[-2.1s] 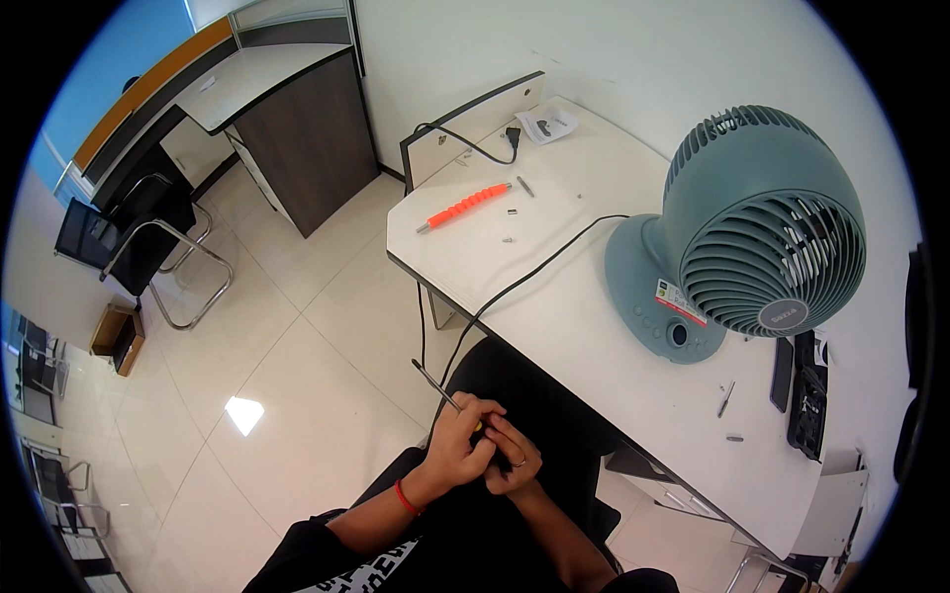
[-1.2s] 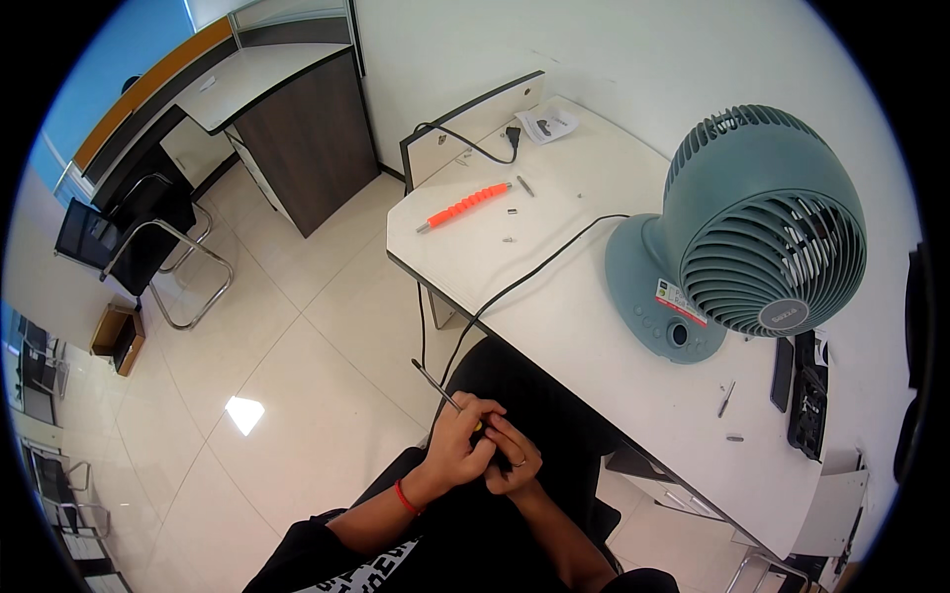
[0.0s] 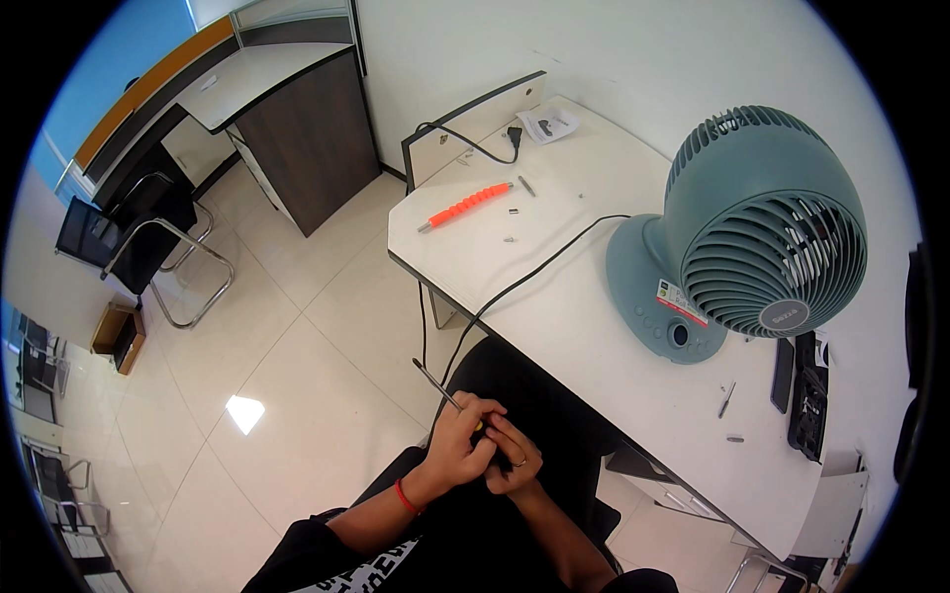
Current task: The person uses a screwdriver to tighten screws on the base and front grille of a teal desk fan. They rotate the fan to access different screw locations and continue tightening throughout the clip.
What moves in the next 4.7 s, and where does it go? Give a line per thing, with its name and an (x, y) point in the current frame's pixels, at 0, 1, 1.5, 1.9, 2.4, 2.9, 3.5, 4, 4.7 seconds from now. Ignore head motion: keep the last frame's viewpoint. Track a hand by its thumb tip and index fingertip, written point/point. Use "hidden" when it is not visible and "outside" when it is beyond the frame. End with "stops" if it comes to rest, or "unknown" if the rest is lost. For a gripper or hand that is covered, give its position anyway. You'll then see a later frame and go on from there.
black and yellow screwdriver: (471, 418) (472, 416) (472, 414) (473, 413) (472, 412) (473, 410) (474, 409) (474, 408) (506, 444)
right hand: (490, 449)/(487, 428) (489, 448)/(488, 425) (490, 447)/(488, 425) (491, 447)/(488, 424) (490, 446)/(489, 423) (490, 444)/(490, 421) (493, 443)/(490, 420) (492, 441)/(490, 420) (501, 488)/(511, 490)

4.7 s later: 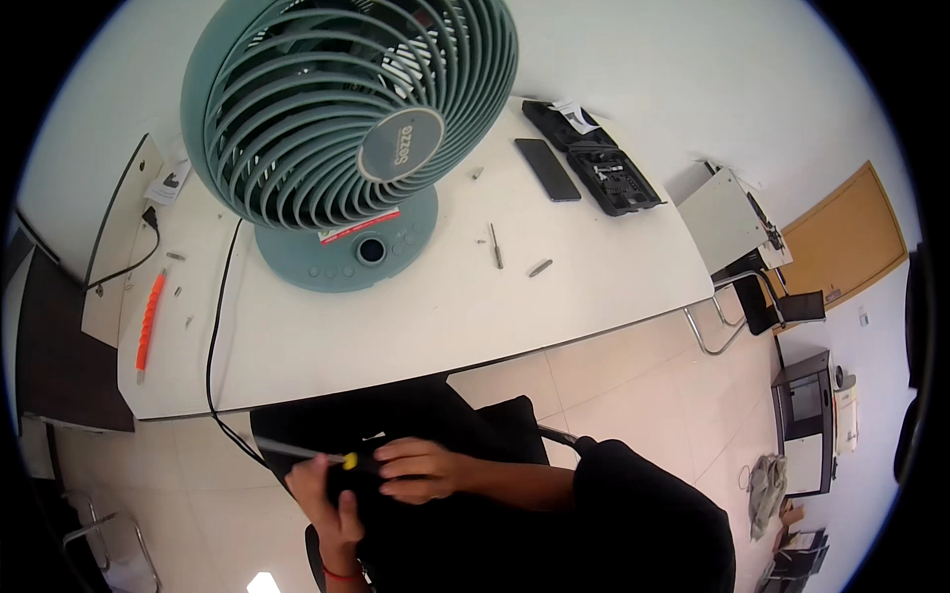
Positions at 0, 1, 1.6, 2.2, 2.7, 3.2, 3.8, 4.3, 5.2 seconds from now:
black and yellow screwdriver: (338, 460) (501, 239) stops
orange flexible extension shaft: (148, 322) (148, 322) (148, 322) (148, 322) (148, 322) (149, 309) (130, 316) stops
metal screwdriver bit: (175, 255) (175, 255) (175, 255) (175, 255) (175, 255) (175, 255) (179, 255) (175, 275) (172, 272)
left hand: (348, 488)/(319, 447) (367, 470)/(368, 449) (364, 475)/(365, 450) (357, 476)/(364, 456) (241, 430)/(233, 404) (160, 299)/(153, 289) (143, 311)/(138, 286) (146, 317)/(144, 292) (147, 320)/(147, 291)
right hand: (386, 485)/(385, 486) (548, 187)/(566, 162) (535, 177)/(563, 162) (536, 178)/(564, 159) (596, 156)/(614, 140) (180, 311)/(187, 298) (199, 246)/(200, 244) (194, 269)/(194, 267) (186, 269)/(184, 264)

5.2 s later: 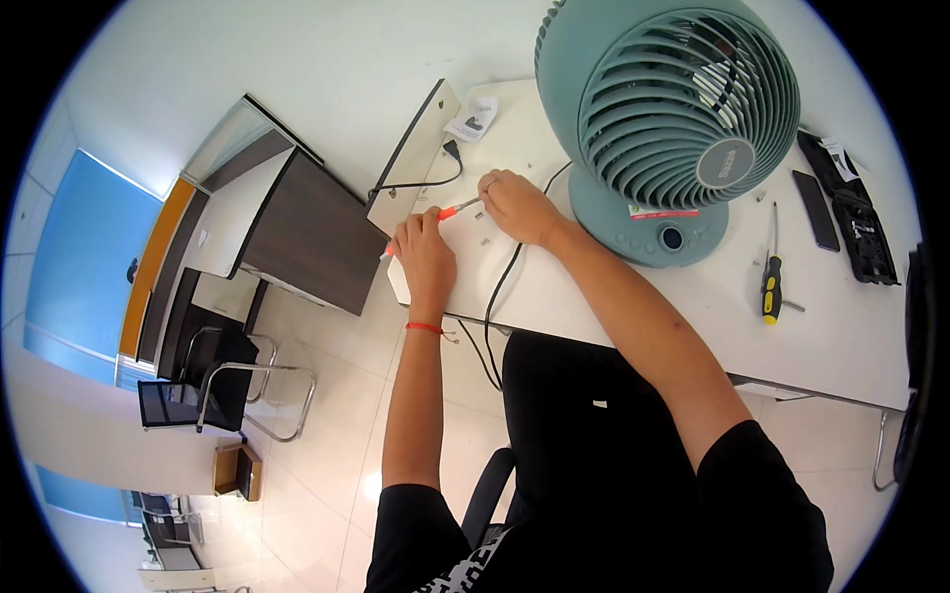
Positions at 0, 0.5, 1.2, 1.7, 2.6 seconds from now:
orange flexible extension shaft: (420, 230) (403, 243) (615, 373) (783, 344) (767, 249)
metal screwdriver bit: (471, 202) (432, 199) (622, 275) (801, 239) (769, 143)
left hand: (432, 234)/(438, 210) (413, 240)/(409, 215) (621, 361)/(605, 336) (573, 255)/(571, 216) outside
right hand: (484, 203)/(483, 198) (441, 190)/(441, 190) (605, 348)/(587, 310) (782, 311)/(773, 282) (771, 216)/(758, 215)

